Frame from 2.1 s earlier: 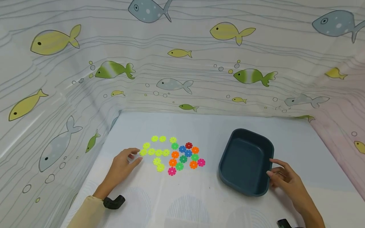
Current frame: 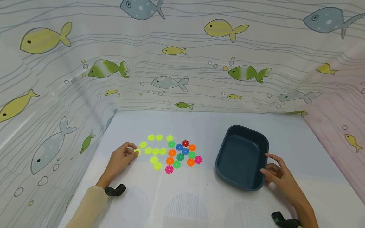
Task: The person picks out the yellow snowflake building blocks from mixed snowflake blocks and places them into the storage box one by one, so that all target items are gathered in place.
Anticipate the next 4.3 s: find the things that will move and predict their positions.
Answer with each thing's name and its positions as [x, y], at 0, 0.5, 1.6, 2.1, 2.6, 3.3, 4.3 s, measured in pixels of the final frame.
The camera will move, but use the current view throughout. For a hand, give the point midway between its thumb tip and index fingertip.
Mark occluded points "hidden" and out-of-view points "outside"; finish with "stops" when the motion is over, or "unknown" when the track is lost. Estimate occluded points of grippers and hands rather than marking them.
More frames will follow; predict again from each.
yellow snowflake block: [137, 152] [138, 152] [145, 147] [153, 146] [161, 143] [175, 141] [192, 142]
left hand: [133, 151] [133, 151] [139, 147] [148, 145] [157, 144] [170, 141] [188, 143]

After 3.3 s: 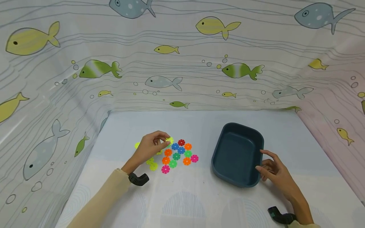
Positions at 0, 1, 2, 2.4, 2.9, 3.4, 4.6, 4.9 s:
yellow snowflake block: [170, 141] [187, 141] [204, 141] [215, 143] [226, 142] [235, 143] [249, 144] [249, 143]
left hand: [166, 141] [183, 142] [202, 142] [211, 143] [223, 142] [232, 142] [248, 144] [247, 143]

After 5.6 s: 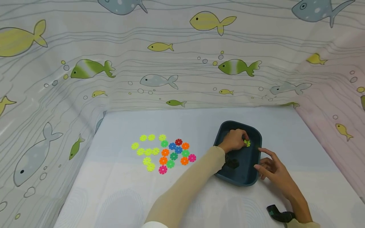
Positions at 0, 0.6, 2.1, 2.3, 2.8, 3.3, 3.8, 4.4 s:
left hand: [245, 142] [248, 141] [221, 139] [211, 138] [189, 137] [171, 140] [151, 141] [133, 143]

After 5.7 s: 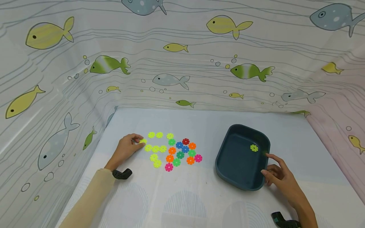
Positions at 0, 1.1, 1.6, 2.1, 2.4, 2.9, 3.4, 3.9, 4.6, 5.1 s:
yellow snowflake block: [143, 142] [144, 143] [145, 141] [150, 140] [155, 140] [164, 141] [171, 141] [177, 141] [186, 140] [193, 139]
left hand: [139, 142] [140, 143] [140, 140] [146, 140] [151, 140] [160, 141] [166, 141] [173, 141] [182, 140] [188, 139]

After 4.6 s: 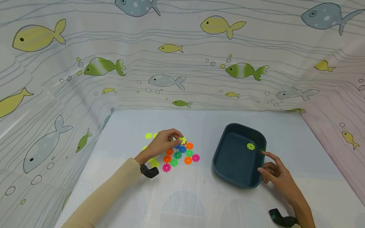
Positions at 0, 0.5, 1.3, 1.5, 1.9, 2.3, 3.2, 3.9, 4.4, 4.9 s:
yellow snowflake block: [182, 141] [189, 139] [201, 139] [206, 139] [214, 140] [225, 142] [242, 146] [252, 152] stops
left hand: [179, 140] [185, 139] [198, 140] [202, 140] [211, 141] [222, 143] [240, 147] [250, 152] stops

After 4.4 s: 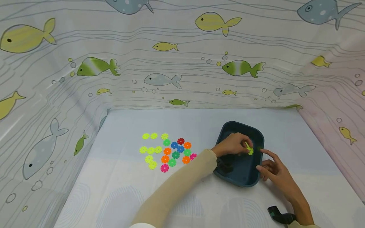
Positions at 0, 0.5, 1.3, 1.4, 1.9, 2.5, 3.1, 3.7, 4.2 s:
left hand: [248, 151] [248, 153] [247, 150] [247, 150] [245, 144] [226, 139] [207, 140] [193, 140] [175, 141]

